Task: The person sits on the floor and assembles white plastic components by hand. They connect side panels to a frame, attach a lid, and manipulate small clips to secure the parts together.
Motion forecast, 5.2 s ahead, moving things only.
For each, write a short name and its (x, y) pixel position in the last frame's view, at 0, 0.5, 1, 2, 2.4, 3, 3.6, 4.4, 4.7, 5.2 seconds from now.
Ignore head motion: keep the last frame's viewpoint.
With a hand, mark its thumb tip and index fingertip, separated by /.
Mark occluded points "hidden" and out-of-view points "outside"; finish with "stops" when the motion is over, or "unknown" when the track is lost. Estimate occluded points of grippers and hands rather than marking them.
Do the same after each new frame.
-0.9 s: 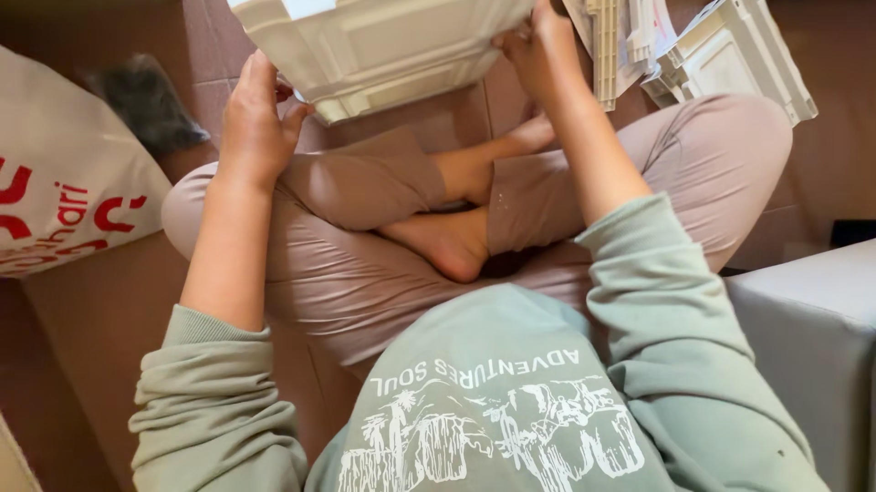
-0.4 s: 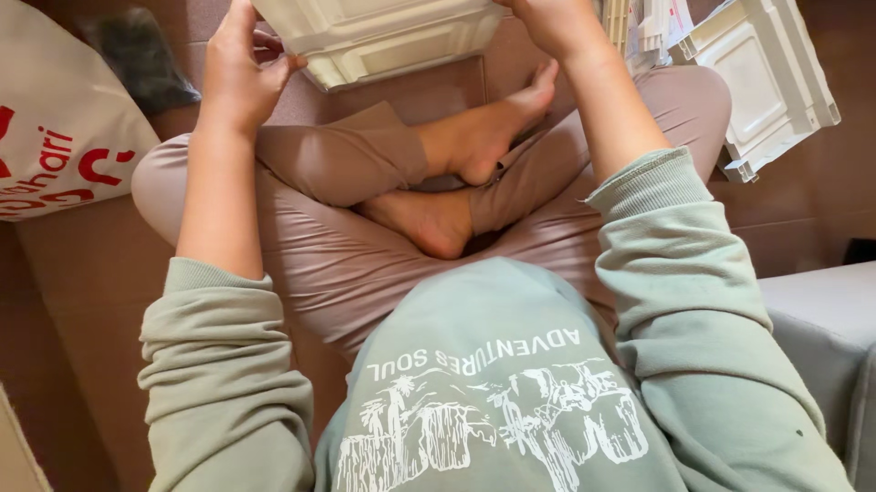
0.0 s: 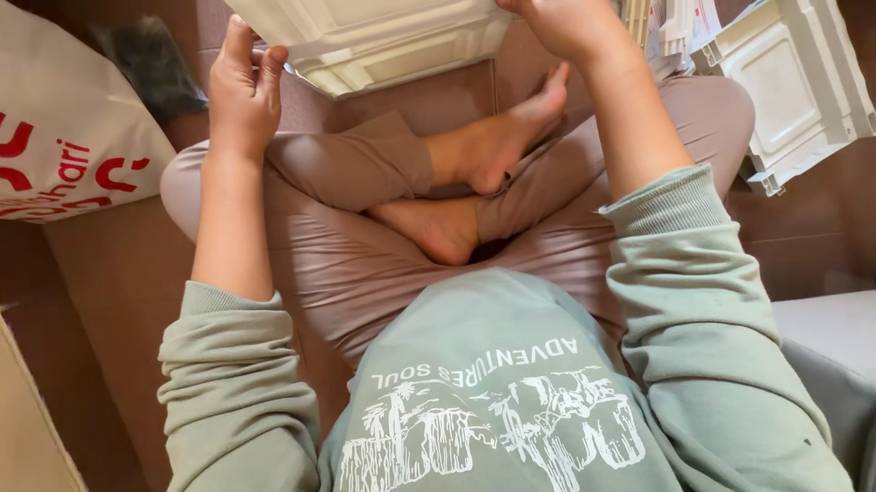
white embossed plastic panel: (383, 22) (385, 21) (393, 19) (383, 15) (379, 11) (392, 16) (405, 22) (404, 13) (412, 3) outside
left hand: (286, 44)/(265, 22) (287, 41)/(271, 22) (301, 62)/(282, 31) (309, 66)/(294, 50) (305, 72)/(288, 42) (326, 67)/(291, 38) (353, 62)/(291, 39) (348, 58)/(286, 27) (335, 60)/(285, 18) (282, 28)/outside

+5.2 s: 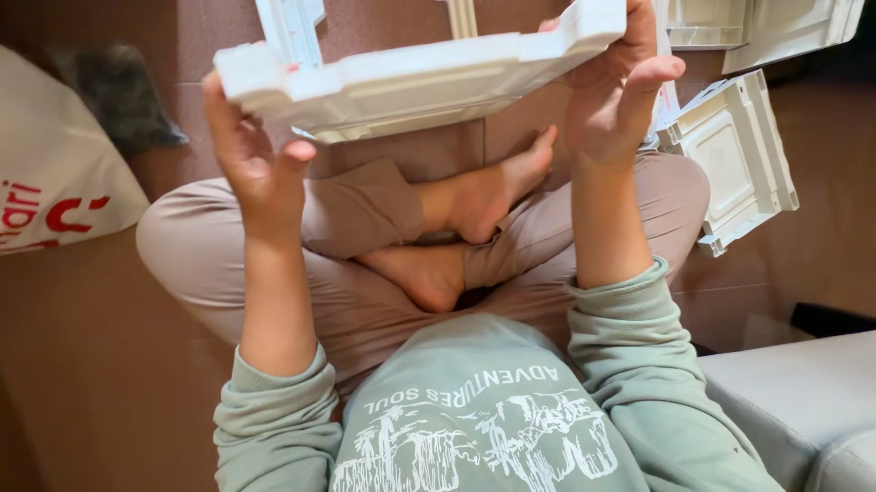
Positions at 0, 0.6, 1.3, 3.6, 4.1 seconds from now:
white embossed plastic panel: (424, 79) (398, 63) (395, 47) (421, 49) (440, 57)
left hand: (309, 152)/(257, 75) (267, 109)/(279, 118) (272, 93)/(274, 90) (276, 140)/(255, 98) (282, 134)/(282, 120)
right hand: (666, 80)/(601, 3) outside/(549, 30) (562, 61)/outside outside outside

